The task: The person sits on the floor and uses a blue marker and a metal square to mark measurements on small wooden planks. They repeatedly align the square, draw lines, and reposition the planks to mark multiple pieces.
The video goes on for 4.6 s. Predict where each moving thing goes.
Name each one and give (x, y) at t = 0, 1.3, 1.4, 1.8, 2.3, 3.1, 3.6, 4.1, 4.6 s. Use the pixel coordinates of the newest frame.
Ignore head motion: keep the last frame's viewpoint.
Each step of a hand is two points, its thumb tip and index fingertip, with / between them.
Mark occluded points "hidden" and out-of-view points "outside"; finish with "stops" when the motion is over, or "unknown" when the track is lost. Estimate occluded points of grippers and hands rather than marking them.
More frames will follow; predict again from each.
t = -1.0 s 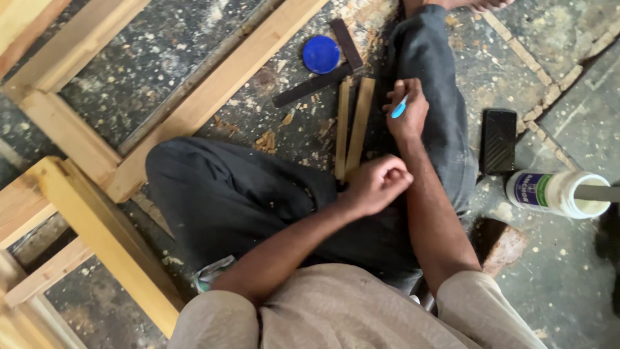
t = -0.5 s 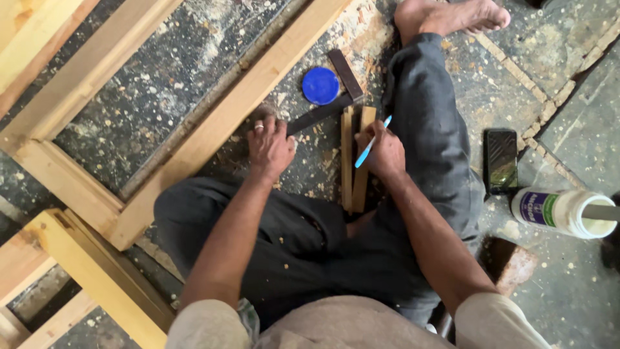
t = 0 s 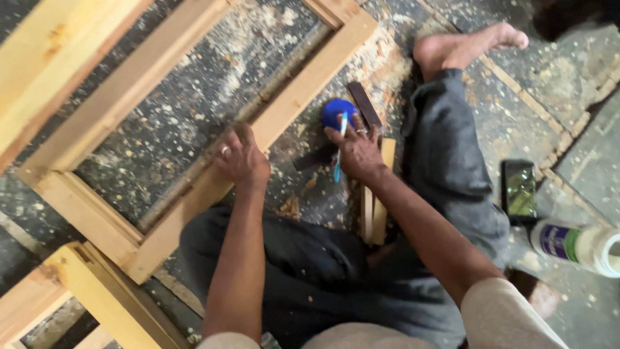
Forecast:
blue and white marker pen: (341, 147) (400, 173) (391, 179) (403, 178) (411, 164) (414, 173) (404, 176) (405, 174) (408, 173)
dark metal try square: (349, 142) (391, 117) stops
round blue lid: (338, 113) (390, 94) stops
small wooden plank: (366, 202) (366, 202) (366, 202) (407, 169) (407, 171) (356, 183) (360, 191) (332, 168) (301, 180)
small wooden plank: (382, 199) (381, 187) (378, 181) (412, 157) (412, 151) (395, 159) stops
left hand: (261, 152)/(246, 121) (306, 182)/(271, 187) (326, 170)/(293, 170) (372, 182)/(359, 159) (330, 168)/(306, 150) (322, 156)/(349, 146) (324, 153)/(363, 142) (328, 147)/(328, 137) (307, 157)/(300, 156)
right hand: (335, 158)/(330, 129) (382, 179)/(401, 168) (382, 181)/(401, 171) (393, 181)/(408, 166) (402, 165)/(415, 158) (407, 171)/(416, 165) (398, 178)/(410, 166) (400, 176)/(408, 166) (404, 176)/(409, 168)

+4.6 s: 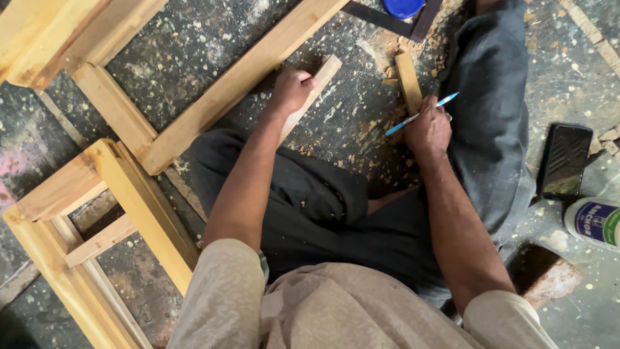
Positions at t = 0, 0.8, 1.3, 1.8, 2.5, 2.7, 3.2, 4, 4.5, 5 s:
blue and white marker pen: (422, 113) (434, 124) (424, 132) (394, 140) (439, 111) (454, 105) (457, 99) (500, 142) (508, 145) (516, 147)
small wooden plank: (306, 100) (307, 88) (309, 81) (309, 81) (309, 81) (309, 81) (313, 83) (399, 85) (427, 88) (433, 91)
small wooden plank: (413, 95) (402, 90) (406, 81) (367, 114) (350, 101) (369, 108) (375, 129) stops
left hand: (317, 79)/(312, 78) (308, 111)/(297, 96) (331, 104)/(324, 85) (321, 73)/(360, 101) (352, 122)/(359, 106) (371, 132)/(369, 117) (311, 108)/(293, 93) (372, 131)/(392, 131) (398, 156)/(403, 143) (405, 160)/(407, 145)
right hand: (417, 116)/(424, 107) (408, 114)/(420, 105) (405, 109)/(418, 121) (376, 129)/(380, 129) (426, 92)/(406, 89) (424, 91)/(416, 88) (429, 90)/(422, 89) (461, 128)/(455, 120) (455, 129)/(457, 120) (458, 126)/(462, 122)

